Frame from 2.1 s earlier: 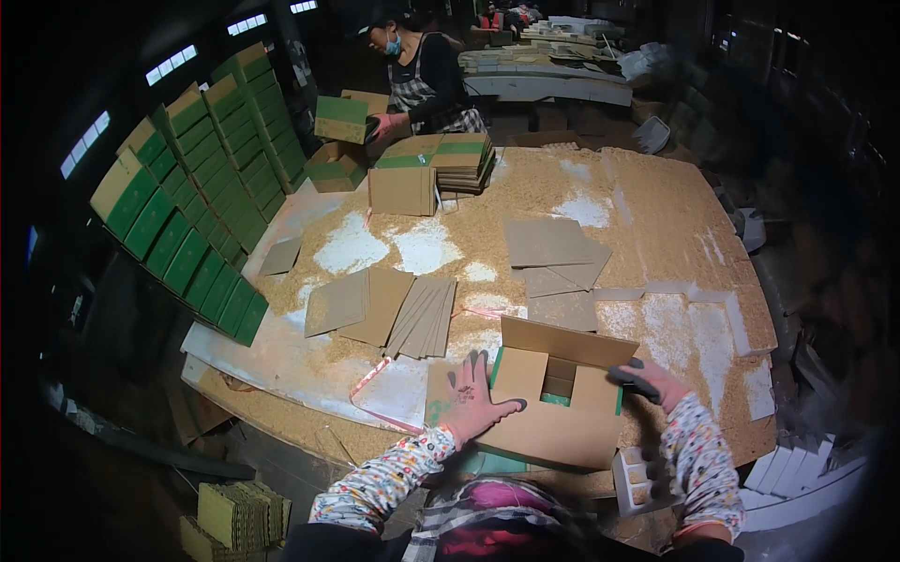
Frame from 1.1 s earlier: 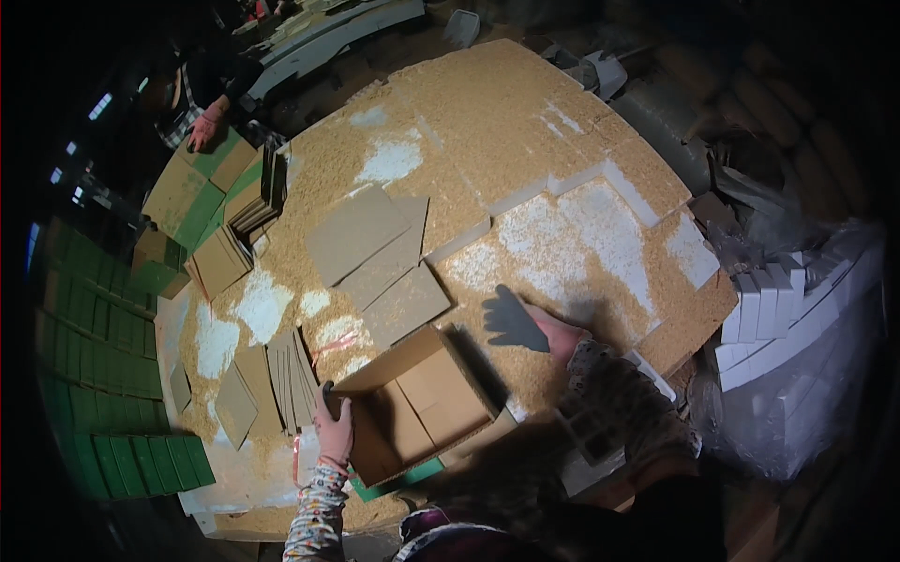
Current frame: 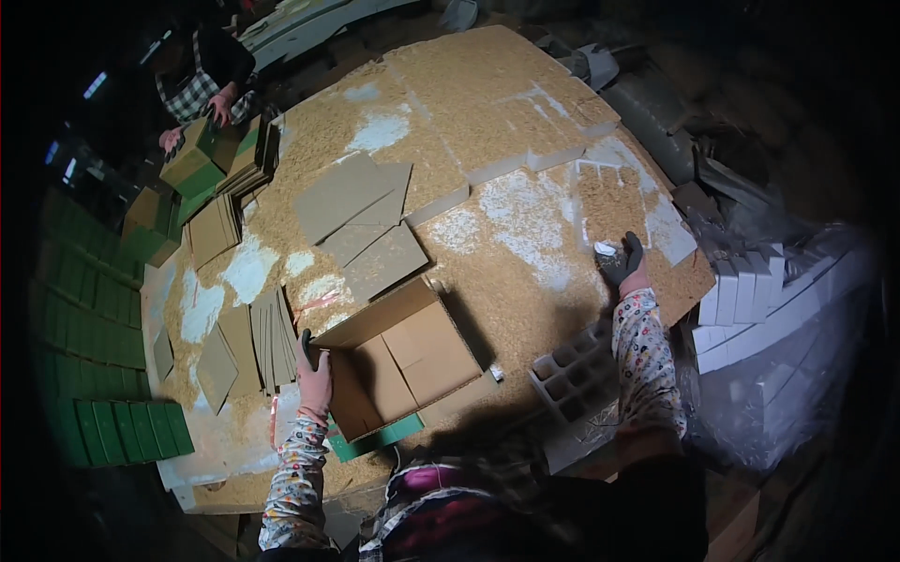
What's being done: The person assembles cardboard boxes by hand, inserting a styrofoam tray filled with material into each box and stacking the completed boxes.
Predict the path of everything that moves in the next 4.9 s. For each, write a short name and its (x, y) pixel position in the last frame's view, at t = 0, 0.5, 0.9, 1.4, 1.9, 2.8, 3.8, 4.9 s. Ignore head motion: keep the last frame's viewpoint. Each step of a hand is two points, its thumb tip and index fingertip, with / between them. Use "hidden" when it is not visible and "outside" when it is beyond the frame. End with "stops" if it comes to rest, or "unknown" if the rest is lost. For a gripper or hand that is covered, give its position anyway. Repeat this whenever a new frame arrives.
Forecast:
green and brown cardboard box: (401, 365) (367, 384) (381, 386) (383, 360) (363, 363) (370, 365) (393, 355) (208, 467)
green and brown cardboard box: (377, 436) (377, 436) (377, 436) (377, 436) (377, 436) (377, 436) (377, 436) (350, 392)
filled white styrofoam tray: (613, 208) (593, 205) (615, 194) (417, 313) (377, 360) (377, 360) hidden hidden
brown cardboard sheet: (239, 344) (239, 344) (239, 344) (239, 344) (237, 349) (240, 344) hidden (197, 469)
left hand: (326, 354)/(309, 331) (308, 372)/(283, 349) (323, 374)/(295, 350) (318, 315)/(325, 309) (270, 362)/(240, 365) (262, 399)/(242, 377) (363, 362)/(338, 363) (337, 429)/(319, 414)
right hand: (602, 253)/(626, 234) (611, 230)/(595, 238) (628, 225)/(618, 221) (510, 312)/(497, 265) (455, 305)/(466, 273) (479, 289)/(477, 278) (441, 326)/(433, 302) (402, 393)/(417, 363)

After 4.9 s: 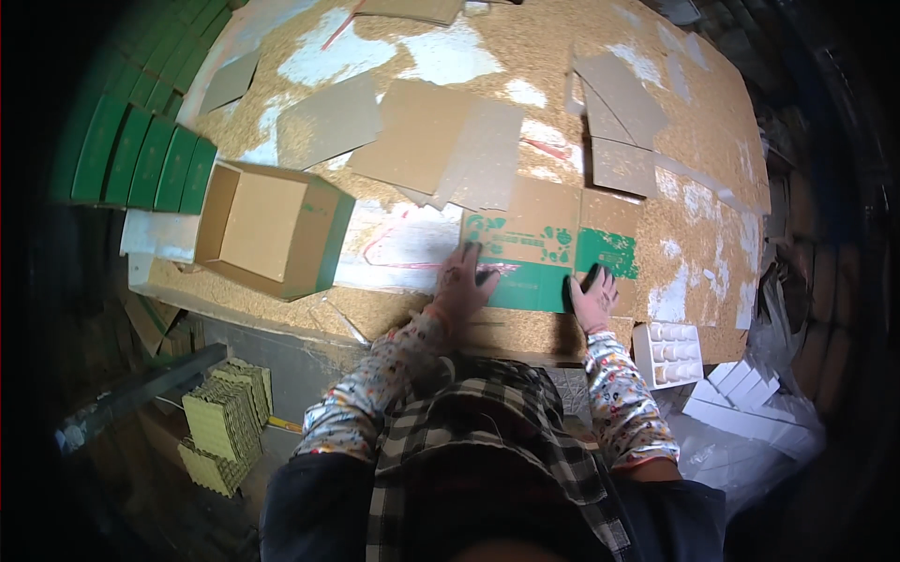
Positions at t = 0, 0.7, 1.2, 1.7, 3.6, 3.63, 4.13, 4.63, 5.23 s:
green and brown cardboard box: (546, 250) (658, 249) (637, 234) (638, 259) (562, 283) (559, 281) (635, 274) (618, 244) (631, 242)
filled white styrofoam tray: hidden hidden hidden hidden (763, 189) (766, 196) (708, 253) (645, 239) (645, 239)
brown cardboard sheet: (413, 135) (413, 135) (413, 135) (413, 135) (413, 135) (413, 135) (413, 135) (456, 124) (609, 225)
left hand: (495, 275)/(479, 247) (600, 206)/(585, 187) (565, 158)/(556, 161) (626, 298)/(608, 228) (531, 243)/(543, 214) (531, 235)/(538, 206) (612, 165)/(604, 162) (476, 166)/(465, 140) (599, 287)/(587, 268)
right hand: (570, 281)/(598, 266) (724, 266)/(730, 261) (709, 262)/(711, 257) (662, 250)/(682, 228) (727, 218)/(742, 218) (729, 226)/(743, 224) (720, 282)/(718, 260) (671, 264)/(674, 255) (608, 259)/(602, 235)

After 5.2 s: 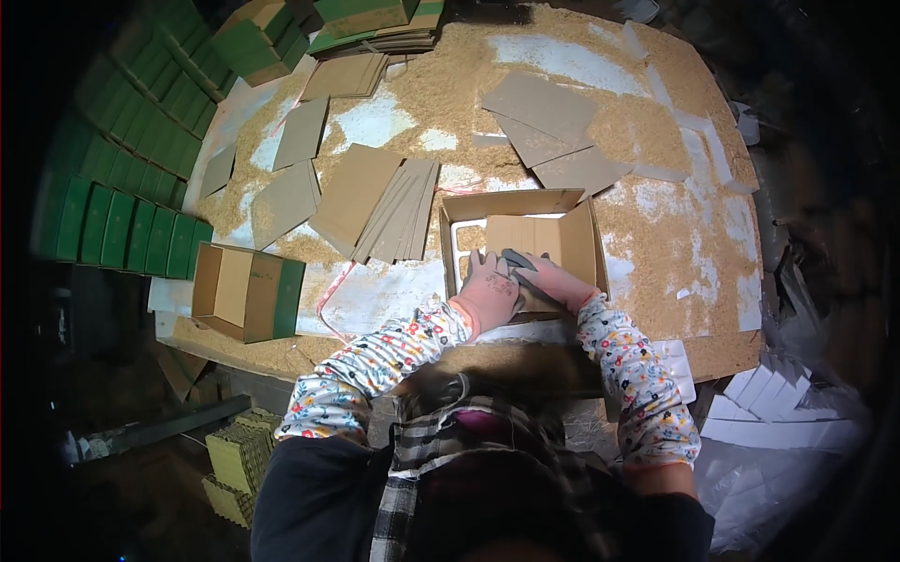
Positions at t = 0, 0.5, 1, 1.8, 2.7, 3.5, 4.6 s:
green and brown cardboard box: (520, 257) (520, 257) (510, 272) (250, 278) (147, 296) (212, 291) (191, 243)
brown cardboard sheet: (525, 246) (216, 293) stops
tall stack of green boxes: (127, 232) (127, 232) (127, 232) (127, 232) (123, 199) stops
left hand: (518, 311)/(506, 295) (440, 253)/(431, 230) (475, 269)/(449, 256) (235, 327)/(241, 317) (206, 239)/(194, 252) (233, 300)/(239, 291) (200, 380)/(196, 370)
right hand: (520, 281)/(516, 258) (594, 228)/(590, 202) (564, 276)/(558, 255) (268, 278)/(295, 268) (119, 214)/(113, 187) (350, 245)/(364, 253) (213, 337)/(215, 330)

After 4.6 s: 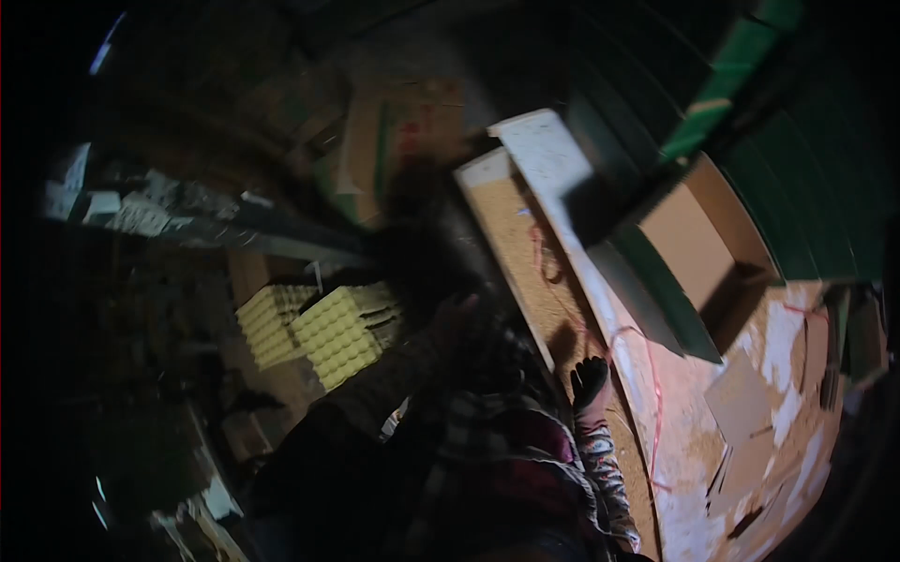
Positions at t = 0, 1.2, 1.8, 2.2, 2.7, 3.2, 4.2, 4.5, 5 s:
bundle of flattened green and brown boxes: hidden (524, 140) (539, 150) (510, 148) (474, 161) (471, 168) (430, 98) (411, 83) (370, 86)
left hand: (464, 320)/(466, 296) (502, 143)/(495, 130) (508, 130)/(514, 144) (489, 160)/(484, 161) (446, 179)/(429, 164) (445, 186)/(442, 193) (386, 101)/(379, 109) (373, 75)/(369, 79) (305, 118)/(301, 108)

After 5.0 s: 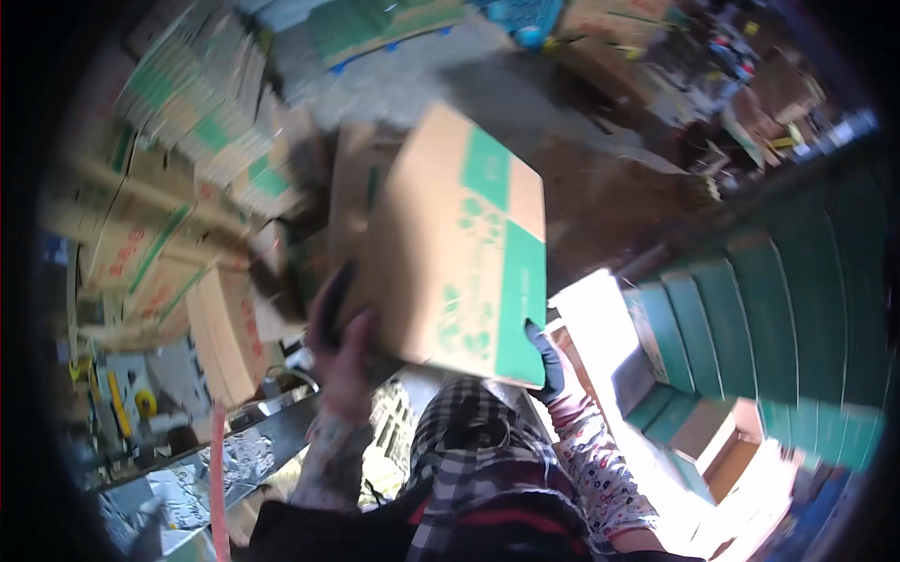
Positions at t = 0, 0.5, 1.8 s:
bundle of flattened green and brown boxes: (453, 253) outside outside
left hand: (363, 320)/(342, 280) (607, 485)/(609, 451) (692, 552)/(692, 535)
right hand: (531, 333)/(517, 320) outside outside

